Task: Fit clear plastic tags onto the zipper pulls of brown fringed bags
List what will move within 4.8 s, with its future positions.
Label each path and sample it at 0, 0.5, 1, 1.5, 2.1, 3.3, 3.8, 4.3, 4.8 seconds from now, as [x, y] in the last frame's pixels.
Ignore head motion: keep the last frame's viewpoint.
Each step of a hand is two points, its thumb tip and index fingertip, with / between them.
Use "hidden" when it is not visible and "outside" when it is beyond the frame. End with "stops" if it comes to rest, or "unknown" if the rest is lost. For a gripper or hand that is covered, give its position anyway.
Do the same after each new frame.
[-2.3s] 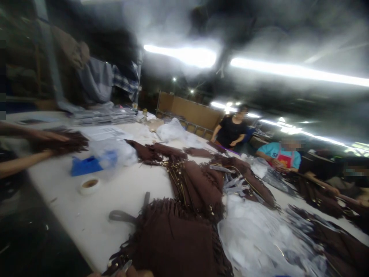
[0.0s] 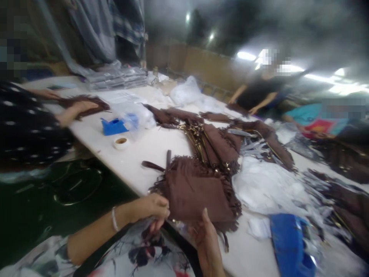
brown fringed bag: [197, 199] [268, 189] hidden hidden hidden [351, 209] stops
brown fringed bag: hidden [199, 184] [209, 194] [205, 193] [201, 199] [202, 191] [204, 193] [205, 193] [207, 192]
clear plastic sleeve: [157, 223] [195, 226] hidden hidden hidden hidden hidden hidden hidden
right hand: [203, 211]/[197, 209] [280, 200]/[273, 198] [328, 212]/[326, 208] [191, 201]/[188, 196] [192, 212]/[190, 207] [187, 209]/[184, 202] [199, 205]/[194, 210] [198, 205]/[192, 208] [201, 203]/[201, 208]

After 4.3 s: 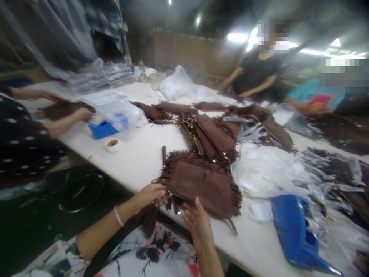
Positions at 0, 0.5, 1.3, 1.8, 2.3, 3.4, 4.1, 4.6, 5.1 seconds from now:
left hand: [167, 190]/[165, 196] [170, 183]/[166, 188] [160, 186]/[163, 187] unknown
right hand: [197, 199]/[192, 202] [199, 197]/[200, 202] [169, 194]/[170, 192] unknown

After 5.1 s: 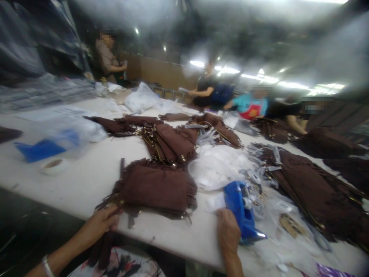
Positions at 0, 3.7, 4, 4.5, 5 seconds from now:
clear plastic sleeve: [216, 202] [100, 230] [91, 248] [92, 234] [78, 234]
left hand: [122, 216]/[123, 215] [89, 226]/[91, 241] [81, 248]/[80, 255] [93, 230]/[93, 233] [78, 232]/[81, 235]
right hand: [220, 213]/[218, 214] [114, 223]/[119, 236] [107, 234]/[112, 245] [107, 217]/[111, 224] [106, 207]/[111, 213]

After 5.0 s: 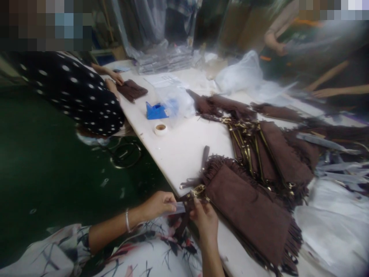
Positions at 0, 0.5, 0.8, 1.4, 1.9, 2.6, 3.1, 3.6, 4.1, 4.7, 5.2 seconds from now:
clear plastic sleeve: [176, 209] [177, 211] [177, 213] stops
left hand: [178, 210]/[176, 208] [177, 212]/[178, 211] [179, 213]/[180, 213] [181, 210]/[182, 213] [184, 213]/[184, 217] [182, 213]/[178, 220] [181, 210]/[177, 219] [180, 211]/[177, 219] [180, 212]/[182, 217] [179, 211]/[182, 215] [181, 212]/[184, 213]
right hand: [197, 199]/[195, 202] [198, 201]/[196, 202] [198, 202]/[196, 201] [199, 203]/[196, 203] [199, 204]/[196, 203] [199, 204]/[196, 203] [197, 208]/[197, 200] [196, 209]/[195, 201] [194, 205]/[194, 203] stops

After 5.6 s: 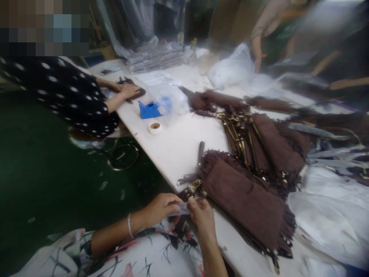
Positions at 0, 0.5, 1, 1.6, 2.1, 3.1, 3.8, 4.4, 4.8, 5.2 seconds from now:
clear plastic sleeve: [180, 209] [184, 217] [190, 212] [192, 209] [196, 208] [200, 205] [199, 208] stops
left hand: [181, 208]/[184, 207] [194, 210]/[191, 214] [189, 208]/[188, 211] [193, 201]/[189, 206] [200, 193]/[200, 201] [204, 196]/[201, 197] [203, 194]/[201, 198] [203, 197]/[202, 197] stops
right hand: [191, 198]/[192, 202] [193, 200]/[192, 207] [207, 197]/[200, 199] [206, 194]/[202, 200] [206, 203]/[201, 203] [209, 201]/[205, 202] [205, 203]/[203, 200] [203, 207]/[202, 202] [205, 207]/[203, 200] [207, 205]/[203, 201]

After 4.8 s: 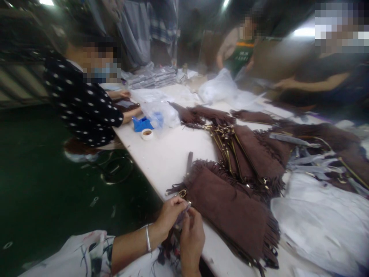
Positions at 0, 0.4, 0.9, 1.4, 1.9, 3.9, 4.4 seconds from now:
right hand: [188, 215]/[188, 209] [190, 214]/[188, 210] [192, 208]/[190, 211] [191, 210]/[190, 211] [190, 219]/[187, 212] outside outside

